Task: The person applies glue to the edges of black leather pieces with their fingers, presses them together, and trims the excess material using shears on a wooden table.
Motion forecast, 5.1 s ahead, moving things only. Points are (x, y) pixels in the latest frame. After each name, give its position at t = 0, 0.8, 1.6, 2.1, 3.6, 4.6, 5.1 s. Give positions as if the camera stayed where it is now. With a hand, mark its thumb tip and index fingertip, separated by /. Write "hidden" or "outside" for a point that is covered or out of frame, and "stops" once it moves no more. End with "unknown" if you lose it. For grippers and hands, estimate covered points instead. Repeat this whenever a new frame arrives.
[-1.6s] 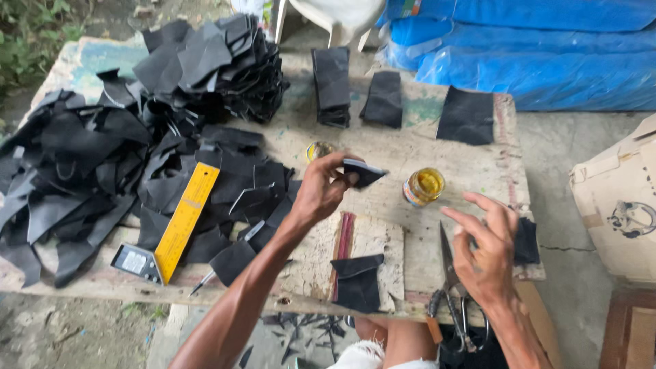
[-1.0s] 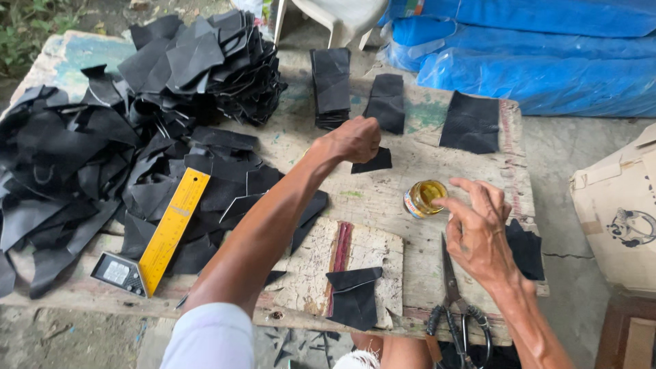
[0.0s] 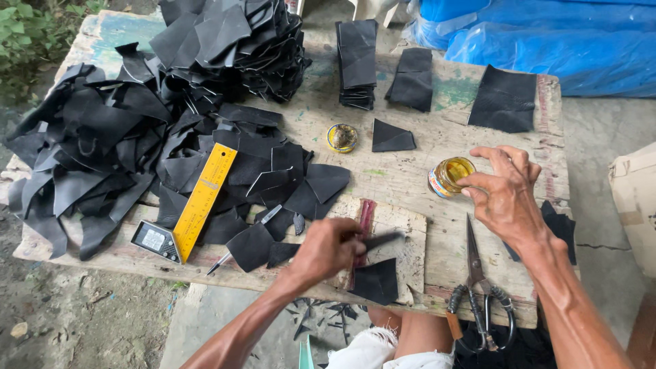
narrow black leather strip: (379, 241) (396, 276) (393, 284) (396, 285) (394, 280) (363, 259) (381, 269)
left hand: (359, 248)/(359, 241) (383, 298)/(372, 294) (390, 303)/(394, 254) (392, 310)/(397, 253) (386, 297)/(386, 264) (361, 269)/(354, 236) (378, 300)/(383, 256)
right hand: (469, 196)/(461, 189) (414, 244)/(424, 212) (411, 295)/(415, 257) (412, 296)/(416, 251) (490, 208)/(469, 188) (486, 182)/(459, 182) (398, 291)/(407, 242)

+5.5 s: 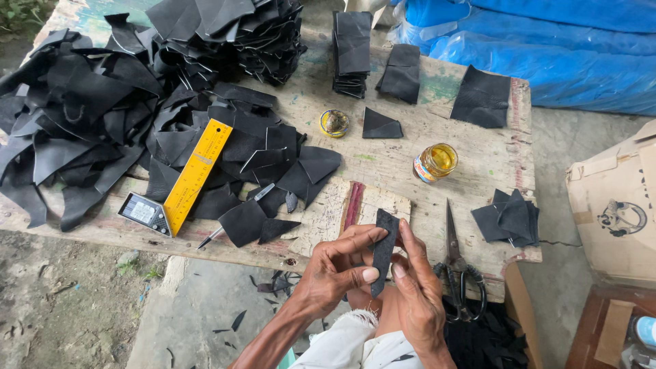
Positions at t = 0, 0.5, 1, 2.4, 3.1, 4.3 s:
narrow black leather strip: (382, 251) (379, 242) (377, 238) (373, 233) (392, 272) (386, 152)
left hand: (378, 276)/(383, 235) (378, 266)/(379, 222) (377, 259)/(373, 217) (373, 253)/(367, 213) (372, 293)/(384, 267) (368, 147)/(356, 134)
right hand: (400, 269)/(403, 226) (396, 283)/(392, 248) (405, 292)/(387, 271) (400, 299)/(390, 269) (406, 276)/(411, 225) (467, 192)/(457, 169)

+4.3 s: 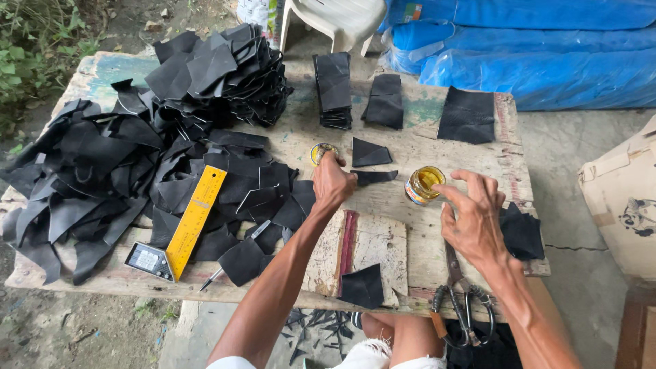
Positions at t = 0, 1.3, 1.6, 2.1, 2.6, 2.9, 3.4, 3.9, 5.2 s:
wide four-sided black leather piece: (363, 287) (371, 232) (374, 200) (376, 200) (377, 207) (372, 236) (361, 259) (349, 273) (358, 300)
left hand: (352, 175)/(340, 164) (356, 224)/(351, 195) (357, 197)/(345, 182) (361, 192)/(347, 175) (358, 209)/(356, 191) (354, 231)/(356, 221) (353, 253)/(356, 246) (340, 274)/(372, 273) (359, 309)/(364, 275)
right hand: (450, 211)/(436, 190) (450, 201)/(435, 194) (451, 203)/(434, 195) (451, 201)/(433, 195) (458, 211)/(431, 189) (456, 207)/(430, 192) (457, 201)/(434, 195) (454, 198)/(433, 195) (385, 309)/(393, 271)

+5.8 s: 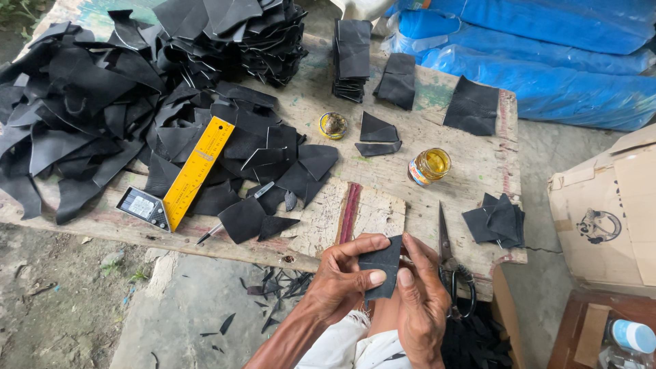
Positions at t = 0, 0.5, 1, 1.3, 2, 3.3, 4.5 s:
wide four-sided black leather piece: (381, 266) (380, 264) (375, 257) (374, 254) (371, 248) (373, 253) (375, 257)
left hand: (379, 280)/(384, 244) (378, 276)/(384, 242) (376, 269)/(379, 235) (376, 265)/(376, 232) (373, 260)/(372, 226) (376, 266)/(375, 232) (378, 270)/(377, 235)
right hand: (407, 273)/(406, 240) (405, 280)/(405, 247) (399, 291)/(396, 261) (396, 295)/(397, 264) (391, 298)/(393, 270) (403, 301)/(397, 265) (407, 296)/(399, 266)

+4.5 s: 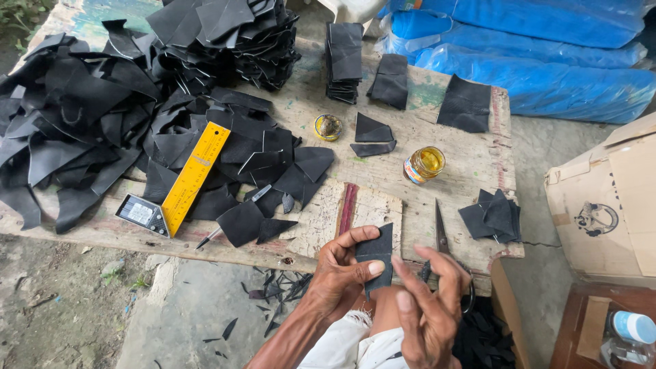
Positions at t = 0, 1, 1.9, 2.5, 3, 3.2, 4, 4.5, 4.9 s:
wide four-sided black leather piece: (375, 256) (373, 245) (396, 176) (385, 171) stops
pointed black leather piece: (274, 229) (274, 229) (274, 229) (274, 229) (274, 229) (274, 229) (346, 246) (348, 245) (356, 249)
left hand: (379, 269)/(377, 234) (383, 255)/(374, 224) (390, 192)/(398, 184) (321, 247)/(336, 223) (255, 235)/(227, 208) (250, 225)/(223, 197) (351, 235)/(357, 226) (351, 233)/(352, 227) (343, 237)/(343, 234)
right hand: (407, 294)/(399, 264) (413, 305)/(392, 273) (425, 278)/(434, 255) (387, 262)/(420, 219) (386, 265)/(416, 220) (387, 266)/(416, 223) (385, 264)/(412, 227) (360, 260)/(382, 229) (374, 249)/(394, 221)

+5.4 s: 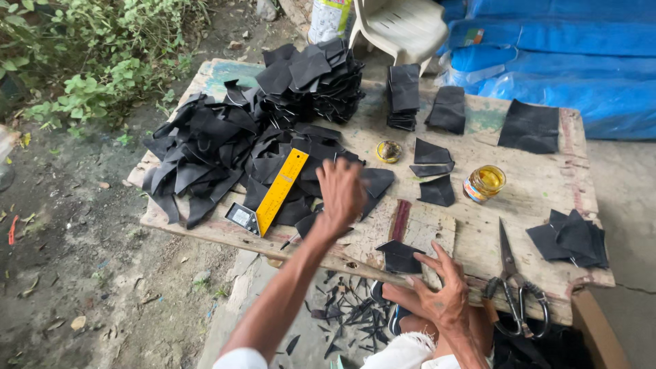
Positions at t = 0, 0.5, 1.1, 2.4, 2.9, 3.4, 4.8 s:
squarish black leather piece: (355, 165) (368, 163) (412, 231) stops
left hand: (365, 181)/(360, 173) (363, 159)/(359, 153) (399, 224)/(392, 220) (390, 256)/(383, 246) (382, 254)/(375, 241) (400, 275)/(391, 242) (397, 273)/(386, 248)
right hand: (410, 280)/(433, 242) (413, 278)/(437, 245) (414, 274)/(438, 239) (419, 271)/(437, 240) (416, 280)/(439, 246) (423, 280)/(447, 250) (527, 327)/(539, 321)

